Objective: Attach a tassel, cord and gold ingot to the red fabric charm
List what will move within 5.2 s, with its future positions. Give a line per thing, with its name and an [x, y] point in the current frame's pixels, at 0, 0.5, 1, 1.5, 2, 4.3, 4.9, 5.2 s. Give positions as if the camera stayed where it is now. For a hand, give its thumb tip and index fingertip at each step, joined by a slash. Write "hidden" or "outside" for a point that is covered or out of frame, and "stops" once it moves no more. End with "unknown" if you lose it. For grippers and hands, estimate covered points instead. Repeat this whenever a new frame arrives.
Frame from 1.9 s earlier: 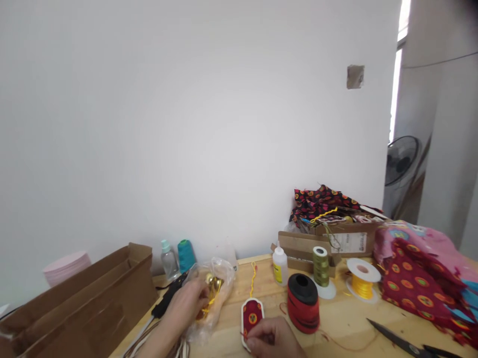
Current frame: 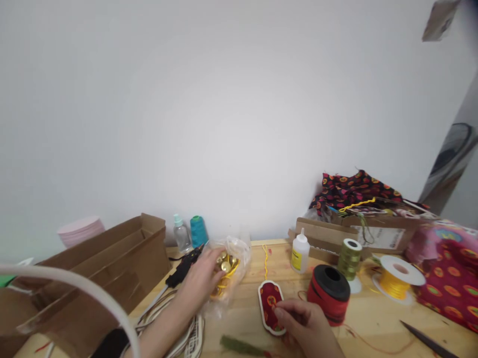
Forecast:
left hand: [221, 267]/[225, 252] [208, 292]/[204, 302] [202, 273]/[207, 284] [199, 285]/[208, 279] [202, 280]/[207, 283] unknown
right hand: [273, 307]/[269, 313] [271, 311]/[268, 320] [271, 311]/[268, 319] [269, 315]/[267, 324] [269, 315]/[268, 324] [282, 298]/[285, 316] [280, 300]/[281, 317] [280, 301]/[279, 316]

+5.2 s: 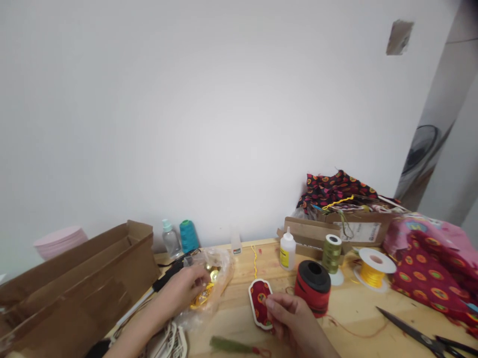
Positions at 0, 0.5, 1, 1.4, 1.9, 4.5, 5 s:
red fabric charm with white rim and yellow cord: [261, 302] [261, 302] [263, 297] [263, 295] [252, 292] hidden hidden
left hand: [201, 285]/[209, 288] [226, 302]/[230, 302] [260, 330]/[265, 331] [266, 318]/[266, 326] [261, 319]/[263, 311] unknown
right hand: [266, 299]/[266, 314] [260, 311]/[259, 320] [278, 294]/[279, 309] [262, 346]/[257, 344] [257, 356]/outside unknown

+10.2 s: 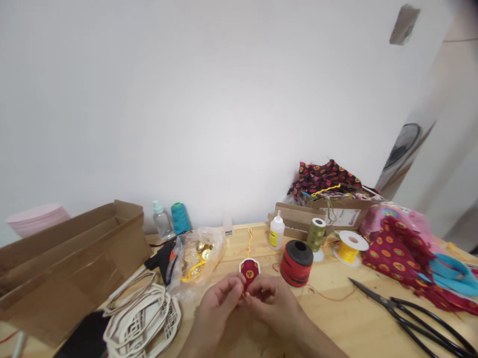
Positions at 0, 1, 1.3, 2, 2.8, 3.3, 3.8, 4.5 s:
red fabric charm with white rim and yellow cord: [249, 273] [252, 279] [249, 280] [248, 280] [242, 278] [248, 293] [248, 302] [245, 316]
left hand: [242, 283]/[245, 293] [253, 295]/[251, 270] [259, 297]/[265, 282] [247, 290]/[253, 284] [241, 288]/[246, 287] [248, 302]/[254, 277] [247, 296]/[251, 299] [246, 291]/[251, 295]
right hand: [243, 296]/[245, 303] [250, 285]/[245, 289] [252, 286]/[247, 289] [251, 316]/[246, 309] [249, 326]/[244, 317] [254, 295]/[250, 293] [244, 303]/[243, 311] [249, 305]/[235, 297]

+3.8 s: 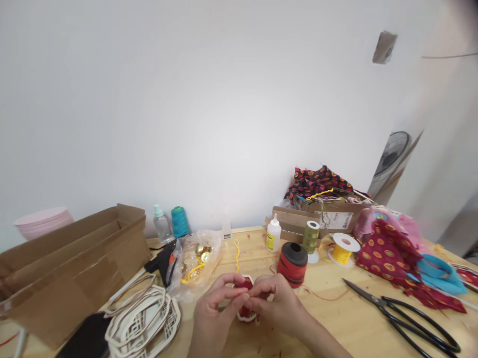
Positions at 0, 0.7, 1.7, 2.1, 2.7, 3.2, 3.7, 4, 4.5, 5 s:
red fabric charm with white rim and yellow cord: [246, 300] [243, 313] [246, 302] [245, 301] [245, 301] [248, 302] [249, 302] [249, 301] [250, 299] [253, 306]
left hand: [245, 294]/[249, 297] [244, 290]/[249, 294] [243, 290]/[239, 297] [243, 292]/[243, 301] [238, 283]/[246, 288] [245, 289]/[249, 292] [242, 287]/[242, 297] [243, 287]/[245, 293] [240, 285]/[242, 286] [250, 293]/[254, 285]
right hand: [242, 300]/[241, 309] [247, 300]/[234, 295] [246, 298]/[244, 321] [244, 299]/[243, 321] [243, 299]/[244, 322] [244, 296]/[248, 320] [244, 297]/[242, 313] [245, 298]/[241, 305] [245, 296]/[242, 298] [244, 294]/[242, 297]

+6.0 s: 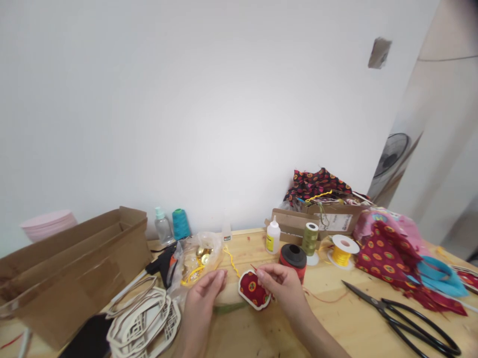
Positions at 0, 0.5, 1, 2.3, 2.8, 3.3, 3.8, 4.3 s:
red fabric charm with white rim and yellow cord: [254, 289] [255, 288] [256, 286] [251, 284] [249, 276] [251, 284] stops
shiny gold ingot: [205, 259] [205, 259] [205, 259] [198, 257] [206, 271] [216, 286] [167, 256] [195, 250]
left hand: [222, 273]/[226, 270] [250, 305]/[258, 290] [248, 307]/[258, 290] [202, 259]/[208, 256] unknown

